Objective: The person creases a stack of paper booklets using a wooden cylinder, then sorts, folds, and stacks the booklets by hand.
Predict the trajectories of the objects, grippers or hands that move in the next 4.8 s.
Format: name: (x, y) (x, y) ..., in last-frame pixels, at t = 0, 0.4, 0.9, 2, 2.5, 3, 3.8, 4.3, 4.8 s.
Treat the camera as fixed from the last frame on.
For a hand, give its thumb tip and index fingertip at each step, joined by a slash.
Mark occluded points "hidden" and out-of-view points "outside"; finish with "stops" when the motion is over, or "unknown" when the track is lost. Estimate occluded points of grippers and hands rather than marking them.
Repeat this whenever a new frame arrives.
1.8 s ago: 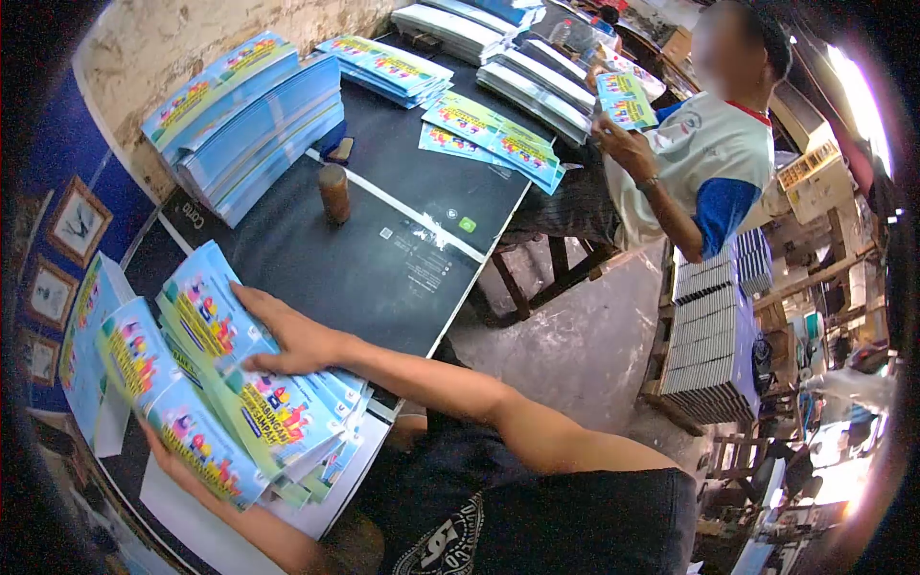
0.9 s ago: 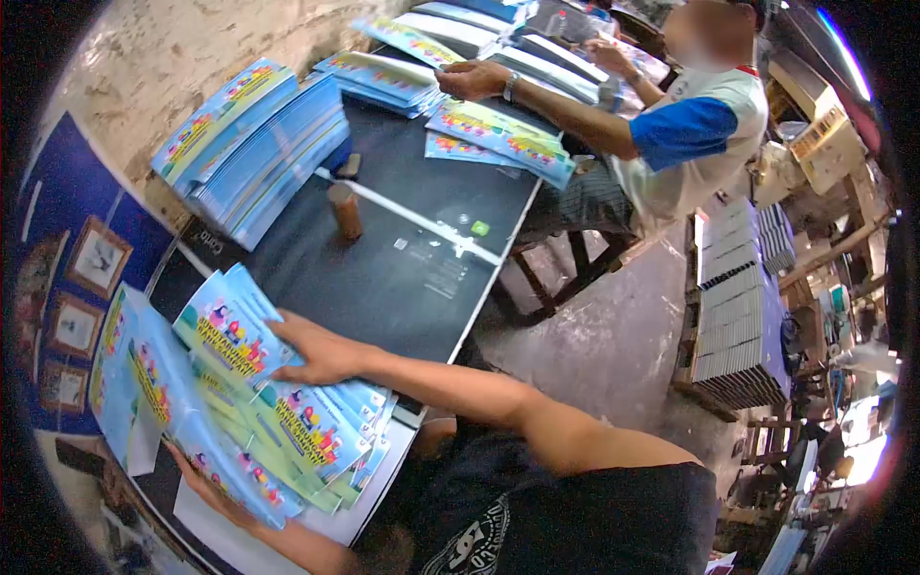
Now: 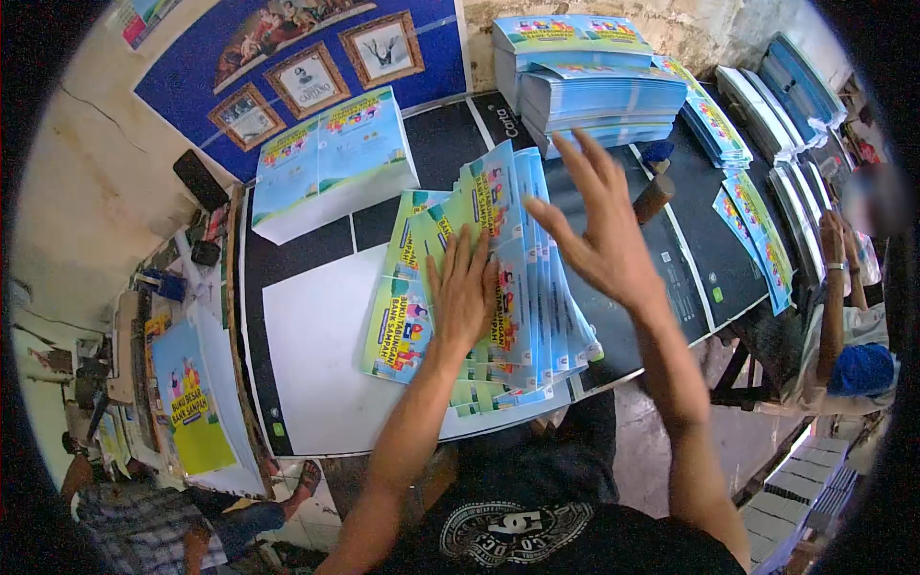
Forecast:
stack of blue booklets: (482, 287) (480, 293) (487, 288) (483, 284) (496, 292) (462, 294) (550, 262) (562, 278) (583, 289)
left hand: (491, 267)/(480, 235) (495, 270)/(483, 237) (494, 265)/(485, 232) (464, 321)/(415, 288) (462, 324)/(419, 292) (452, 332)/(405, 294) (552, 343)/(499, 280) (565, 417)/(558, 360) (544, 335)/(556, 228)
right hand: (533, 209)/(567, 136) (490, 227)/(503, 184) (506, 375)/(520, 314) (500, 327)/(541, 274) (532, 250)/(540, 255) (463, 321)/(503, 257) (590, 323)/(590, 228) (598, 294)/(562, 200) (581, 283)/(588, 228)

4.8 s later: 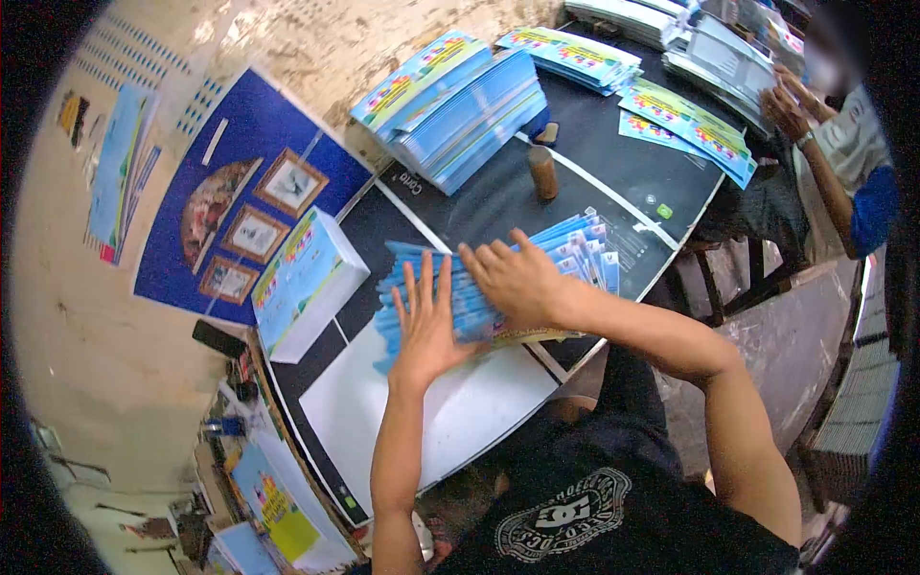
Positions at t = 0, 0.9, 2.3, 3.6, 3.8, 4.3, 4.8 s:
stack of blue booklets: (496, 292) (459, 298) (460, 315) (473, 325) (476, 326) (478, 329) (454, 335)
smaller bunch of blue booklets: hidden hidden hidden (466, 246) (465, 241) (461, 235) (409, 238)
left hand: (487, 343)/(445, 259) (478, 339)/(429, 270) (484, 343)/(425, 263) (462, 306)/(426, 261) (441, 288)/(425, 265) (435, 286)/(420, 270) (384, 295)/(369, 290)
right hand: (492, 287)/(469, 244) (485, 336)/(436, 260) (429, 256)/(431, 171) (516, 332)/(491, 271) (514, 333)/(486, 269) (499, 338)/(486, 277) (491, 348)/(488, 306)

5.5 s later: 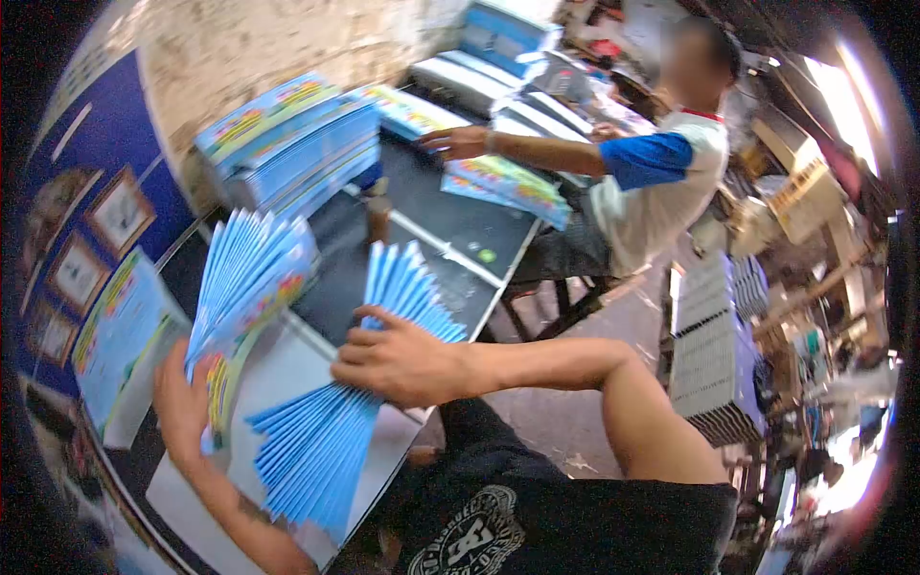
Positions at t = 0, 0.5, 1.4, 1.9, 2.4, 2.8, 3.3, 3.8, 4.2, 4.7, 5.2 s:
stack of blue booklets: (359, 388) (352, 383) (331, 388) (319, 382) (316, 375) (306, 369) (311, 364) (293, 366) (289, 363) (298, 351) (320, 349)
smaller bunch of blue booklets: (237, 302) (264, 308) (299, 326) hidden hidden hidden hidden hidden hidden hidden hidden
left hand: (207, 361)/(189, 345) (235, 360)/(216, 349) (270, 405)/(260, 382) (267, 405)/(258, 382) (267, 410)/(265, 386) (185, 399)/(153, 352) (320, 448)/(252, 340) (349, 499)/(178, 442) (297, 413)/(242, 339) (298, 414)/(253, 349) (316, 411)/(249, 339)
right hand: (372, 385)/(344, 372) (372, 400)/(333, 363) (347, 416)/(313, 374) (339, 402)/(311, 368) (333, 406)/(302, 381) (324, 404)/(302, 374) (313, 397)/(281, 357) (308, 395)/(276, 348) (305, 400)/(273, 344) (285, 401)/(250, 323) (272, 355)/(263, 296)

